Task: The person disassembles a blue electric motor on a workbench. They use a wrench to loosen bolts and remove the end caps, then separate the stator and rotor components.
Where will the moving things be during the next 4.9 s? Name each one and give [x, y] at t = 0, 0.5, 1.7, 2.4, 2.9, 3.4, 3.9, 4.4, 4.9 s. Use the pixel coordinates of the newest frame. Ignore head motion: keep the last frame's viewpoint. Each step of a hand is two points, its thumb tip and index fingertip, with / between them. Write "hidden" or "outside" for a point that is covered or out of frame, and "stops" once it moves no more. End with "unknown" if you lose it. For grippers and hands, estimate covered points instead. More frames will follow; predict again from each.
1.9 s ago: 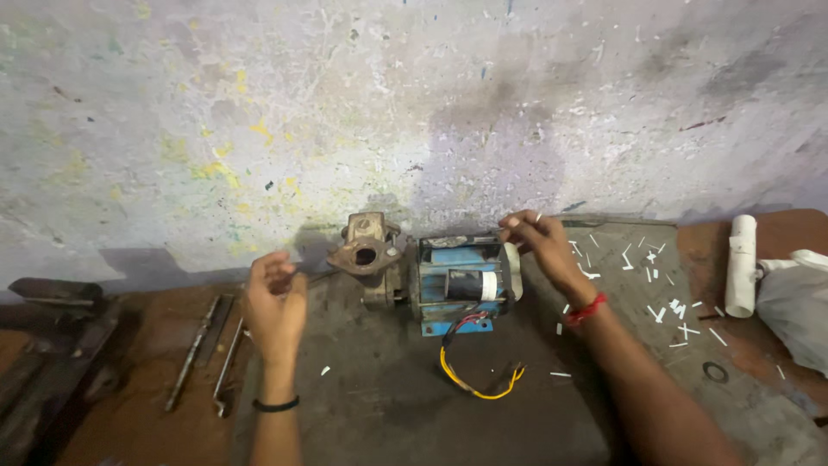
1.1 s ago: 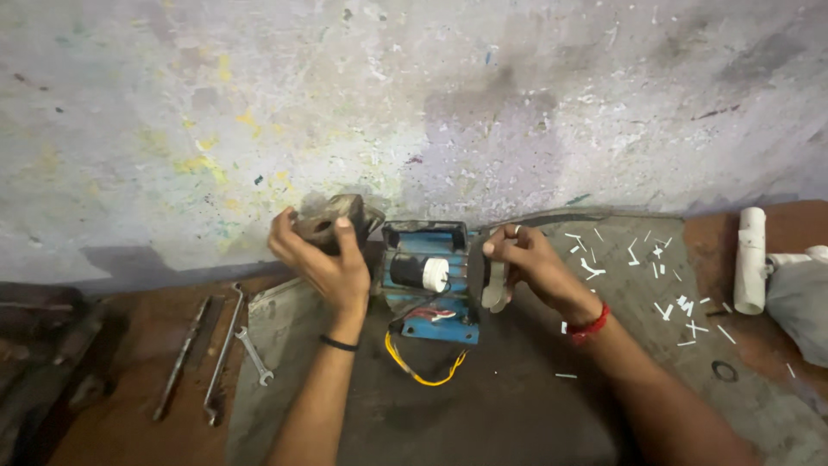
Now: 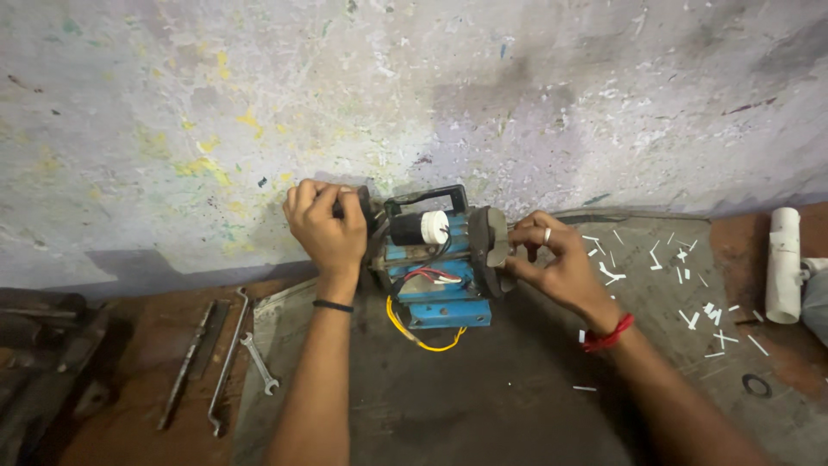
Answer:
right hand: [507, 264]/[508, 242] [507, 259]/[508, 240] [526, 236]/[520, 222] [505, 278]/[495, 216] [498, 281]/[498, 223] [496, 265]/[505, 236] [496, 275]/[500, 225] [497, 268]/[503, 220] [497, 278]/[502, 224]

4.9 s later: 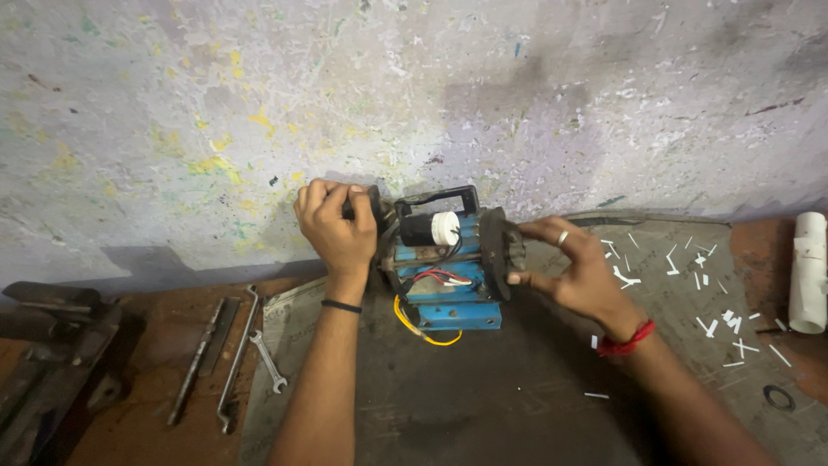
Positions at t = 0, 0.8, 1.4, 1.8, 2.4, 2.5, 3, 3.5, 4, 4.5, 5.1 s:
right hand: [508, 283]/[513, 228] [514, 267]/[534, 208] [524, 236]/[538, 224] [429, 382]/[425, 344] [509, 334]/[507, 321] [535, 299]/[522, 287] [499, 317]/[498, 324] [574, 234]/[563, 216] [526, 263]/[516, 232] [510, 249]/[512, 238] [513, 250]/[517, 258]

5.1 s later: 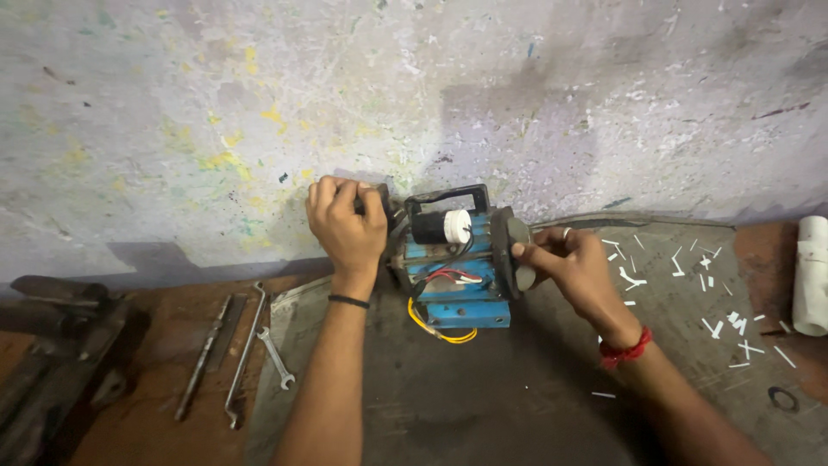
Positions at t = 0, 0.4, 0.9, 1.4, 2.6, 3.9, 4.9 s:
right hand: [521, 249]/[525, 257] [522, 251]/[526, 255] [524, 252]/[526, 256] [525, 285]/[519, 234] [526, 298]/[520, 242] [530, 290]/[520, 252] [524, 286]/[525, 248]

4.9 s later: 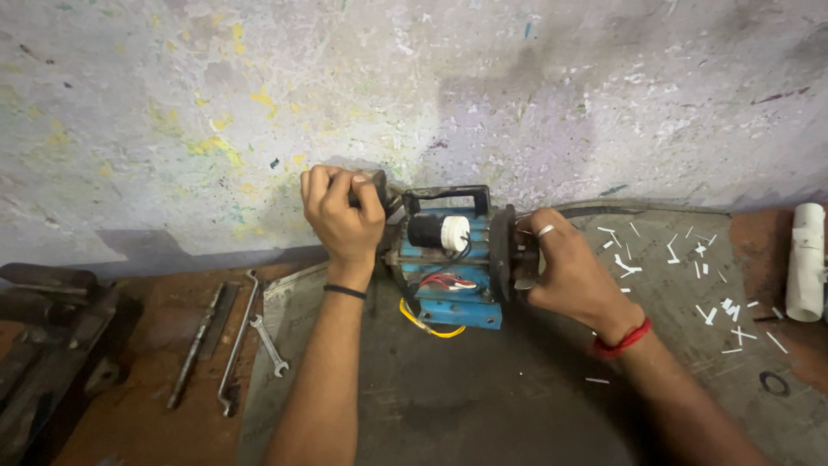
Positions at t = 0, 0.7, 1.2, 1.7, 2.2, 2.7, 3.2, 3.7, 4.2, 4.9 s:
grey motor cooling fan: [525, 258] [524, 255] [527, 255] [589, 246] hidden hidden hidden hidden [594, 281] [594, 281]
right hand: [521, 272]/[523, 234] [525, 273]/[518, 232] [525, 270]/[518, 229] [583, 258]/[592, 230] [516, 251]/[519, 239] [500, 252]/[506, 250] [503, 256]/[506, 245] [502, 254]/[506, 245] [503, 254]/[510, 251] [499, 245]/[515, 258]

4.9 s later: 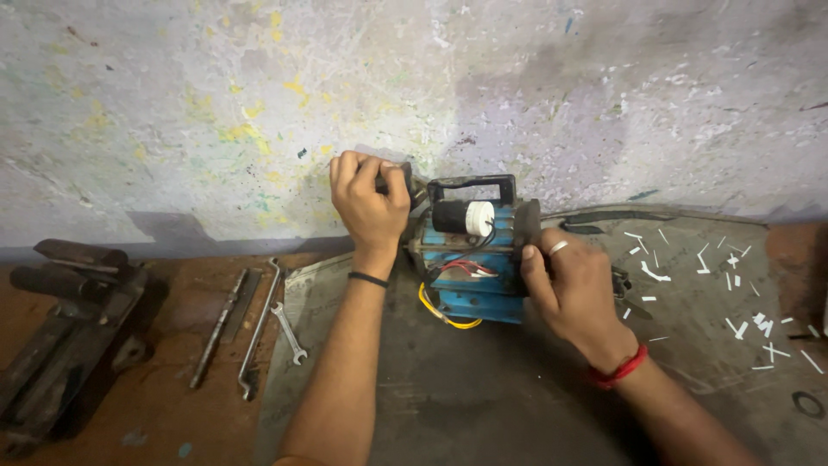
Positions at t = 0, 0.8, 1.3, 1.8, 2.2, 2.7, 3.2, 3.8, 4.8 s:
blue electric pump motor: [466, 249] [465, 249] [463, 248] [463, 247] [451, 260] [463, 250] stops
small open-ended wrench: [288, 333] [288, 333] [273, 313] [254, 308] [426, 190] [553, 167] [536, 196] [505, 222] [519, 207]
right hand: [526, 246]/[542, 260] [322, 422]/[334, 404] [268, 360]/[269, 351] [270, 342]/[263, 322] [444, 209]/[437, 191] [584, 124]/[579, 137] [535, 171]/[537, 184] [500, 231]/[505, 227] [513, 203]/[515, 216]

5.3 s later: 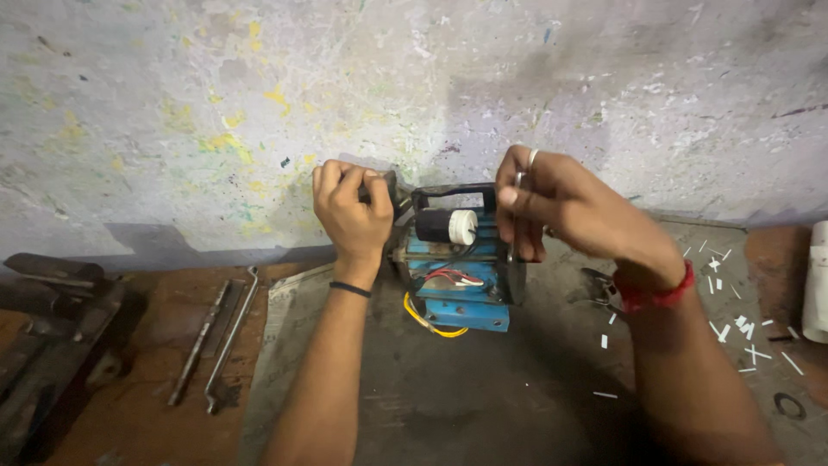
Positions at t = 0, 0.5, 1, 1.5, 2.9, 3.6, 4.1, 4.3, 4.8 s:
small open-ended wrench: [515, 211] [514, 209] [534, 187] [517, 178] [526, 183] [531, 179] stops
right hand: [503, 193]/[506, 206] [507, 167]/[507, 178] [534, 148]/[530, 154] [508, 171]/[507, 171] [517, 171]/[525, 191] [526, 157]/[527, 174] [520, 160]/[524, 179] [522, 161]/[528, 180] [523, 156]/[531, 177]

